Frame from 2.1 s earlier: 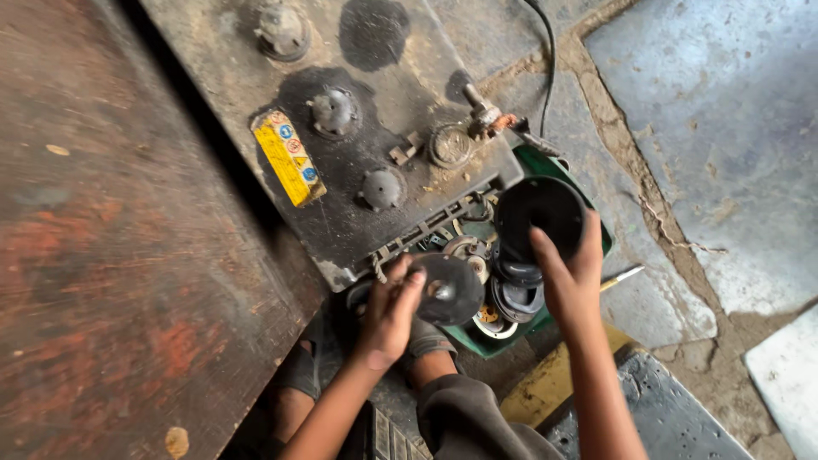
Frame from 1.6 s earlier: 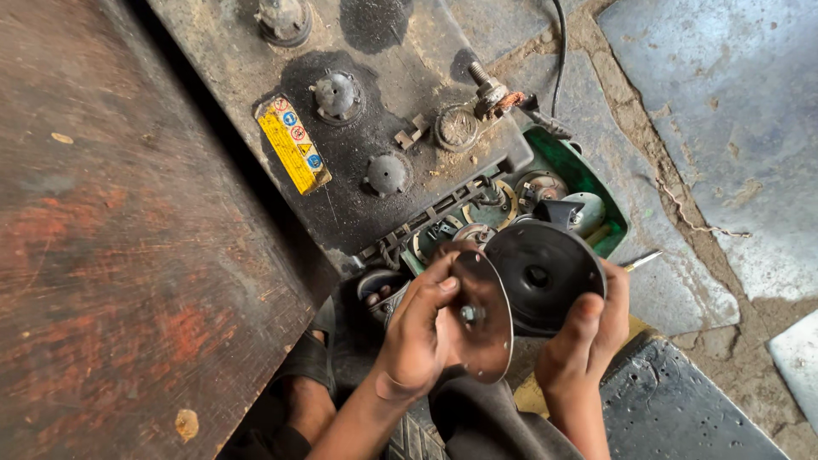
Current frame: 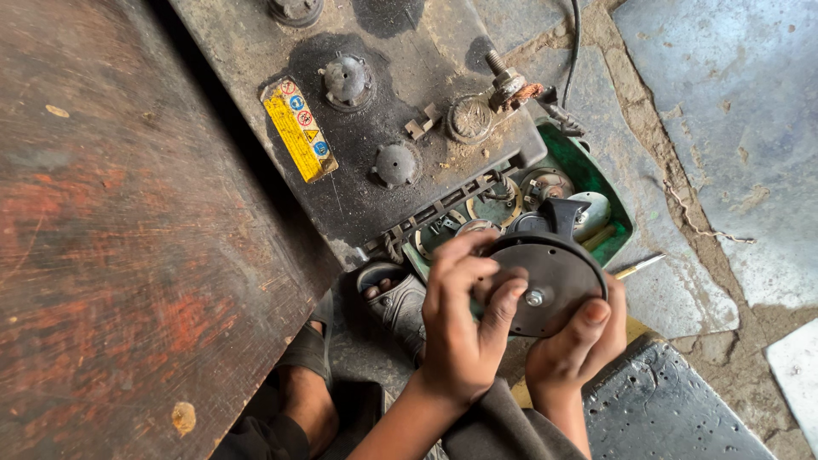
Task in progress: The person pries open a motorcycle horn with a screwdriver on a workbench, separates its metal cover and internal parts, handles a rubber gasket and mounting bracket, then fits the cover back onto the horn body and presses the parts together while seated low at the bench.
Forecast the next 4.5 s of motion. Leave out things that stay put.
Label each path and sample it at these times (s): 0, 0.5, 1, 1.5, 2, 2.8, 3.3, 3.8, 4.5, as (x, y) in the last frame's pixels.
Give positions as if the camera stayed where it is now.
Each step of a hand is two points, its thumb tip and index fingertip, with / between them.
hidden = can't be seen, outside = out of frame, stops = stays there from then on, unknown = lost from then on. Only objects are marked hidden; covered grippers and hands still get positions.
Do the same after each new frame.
black plastic horn body: (542, 268) (542, 265) (538, 274) (550, 282) (562, 294) (577, 310) (576, 310) (569, 304) (563, 304)
metal diaphragm disc with centre bolt: (536, 294) (526, 275) (502, 271) (510, 281) (549, 305) (563, 315) (564, 316) (554, 308) (547, 313)
left hand: (514, 286)/(491, 258) (520, 290)/(508, 265) (492, 281)/(488, 263) (497, 289)/(493, 269) (526, 324)/(534, 294) (548, 339)/(555, 315) (562, 351)/(557, 315) (590, 366)/(543, 293) (546, 328)/(528, 305)
right hand: (604, 309)/(577, 269) (612, 314)/(577, 260) (561, 276)/(561, 270) (567, 321)/(570, 224) (648, 319)/(591, 271) (644, 341)/(606, 320) (653, 335)/(600, 313) (644, 333)/(591, 321) (603, 323)/(578, 310)

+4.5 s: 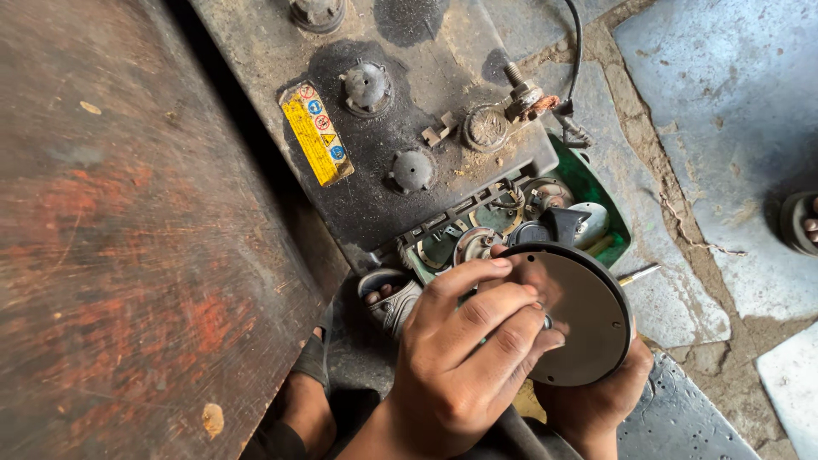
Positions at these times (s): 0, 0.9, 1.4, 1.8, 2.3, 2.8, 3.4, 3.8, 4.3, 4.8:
black plastic horn body: (564, 310) (579, 316) (575, 297) (570, 315) (572, 305) (576, 327) (578, 329) (579, 331) stops
metal diaphragm disc with centre bolt: (557, 318) (570, 324) (538, 264) (542, 296) (566, 303) (571, 329) (570, 335) (574, 334) stops
left hand: (556, 332)/(539, 310) (574, 344)/(557, 307) (486, 305)/(492, 270) (505, 272)/(499, 245) (547, 332)/(545, 288) (567, 351)/(555, 310) (560, 357)/(561, 317) (568, 357)/(569, 320) stops
right hand: (603, 330)/(578, 317) (653, 344)/(592, 304) (653, 313)/(604, 264) (645, 310)/(588, 262) (652, 324)/(600, 275) (625, 317)/(574, 267) (626, 318)/(579, 278) (624, 321)/(579, 283) (623, 318)/(581, 284) (618, 320)/(578, 290)

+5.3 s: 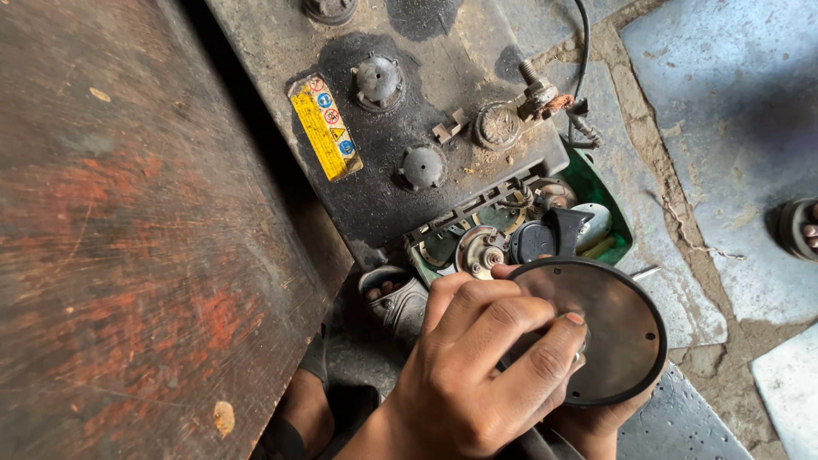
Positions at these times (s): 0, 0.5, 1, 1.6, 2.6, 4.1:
black plastic horn body: (584, 331) (641, 318) hidden hidden hidden hidden
metal diaphragm disc with centre bolt: (582, 333) (682, 367) hidden hidden outside outside
left hand: (573, 355)/(580, 322) (655, 391)/(674, 357) unknown
right hand: (615, 317)/(580, 291) (726, 313)/(681, 277) unknown

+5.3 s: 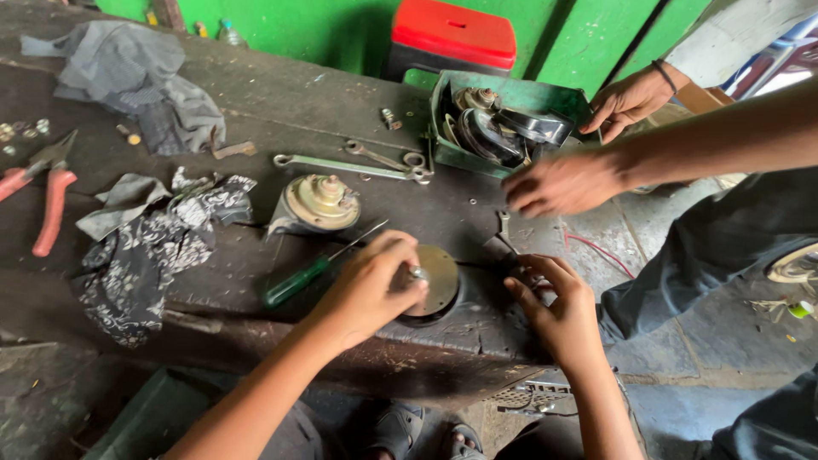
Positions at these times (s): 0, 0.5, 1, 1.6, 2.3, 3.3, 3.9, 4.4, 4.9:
black plastic horn body: (428, 296) (435, 304) (440, 302) (452, 302) stops
domed metal horn cover: hidden hidden hidden hidden hidden (428, 249) (428, 249) (459, 305) (465, 304)
folded grey sandpaper piece: (521, 268) (509, 266) (509, 266) (501, 271) (545, 223) (546, 229) (549, 233) (556, 268) (557, 270)
left hand: (422, 286)/(407, 273) (425, 297)/(412, 277) (429, 305)/(419, 284) (432, 301)/(423, 272) (432, 284)/(422, 231) (389, 176)/(418, 193) (395, 256)/(382, 223) (449, 285)/(454, 269) (458, 310)/(457, 275)
right hand: (509, 282)/(517, 261) (472, 330)/(478, 287) (471, 318)/(477, 286) (508, 281)/(507, 256) (545, 228)/(549, 227) (580, 203)/(571, 222) (581, 217)/(575, 228) (589, 284)/(588, 289) (586, 281)/(587, 282)

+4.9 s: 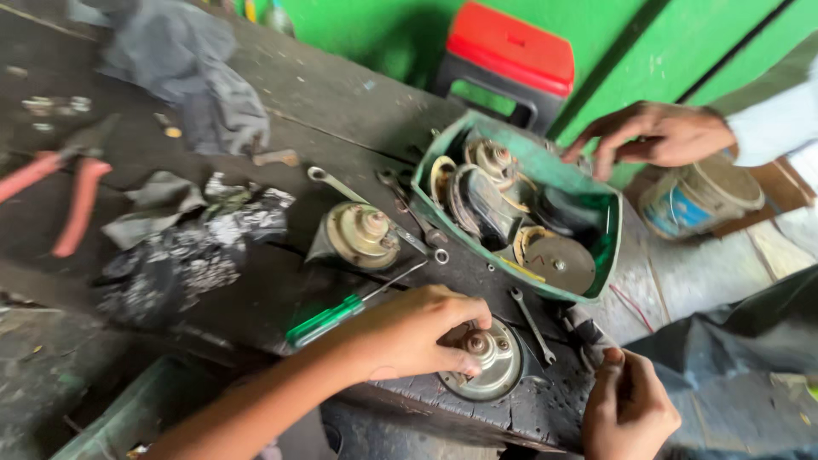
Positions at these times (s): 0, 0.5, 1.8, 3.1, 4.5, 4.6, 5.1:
black plastic horn body: (496, 373) (494, 347) (488, 357) (489, 368) (479, 357) stops
domed metal horn cover: (481, 358) (473, 338) (465, 345) (463, 350) (437, 295) stops
left hand: (476, 374)/(479, 330) (479, 358)/(473, 316) (470, 368)/(463, 321) (464, 364)/(455, 313) (396, 285)/(403, 270) (392, 285)/(399, 270) (395, 272)/(427, 273)
right hand: (616, 353)/(615, 352) (507, 353)/(526, 323) (508, 369)/(520, 350) (514, 379)/(524, 362) (467, 357)/(486, 326) (460, 352)/(475, 324) (469, 357)/(480, 328)

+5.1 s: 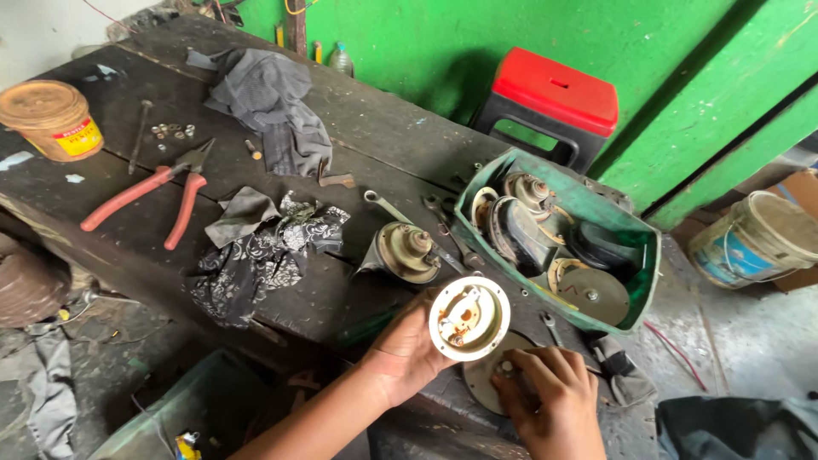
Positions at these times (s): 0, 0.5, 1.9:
metal diaphragm disc with centre bolt: (505, 372) hidden (506, 390)
domed metal horn cover: (469, 318) (477, 354) (495, 366)
left hand: (436, 291)/(465, 296) (450, 316)/(479, 317) (491, 374)/(493, 333)
right hand: (501, 382)/(514, 354) (495, 367)/(509, 337) (524, 424)/(546, 374)

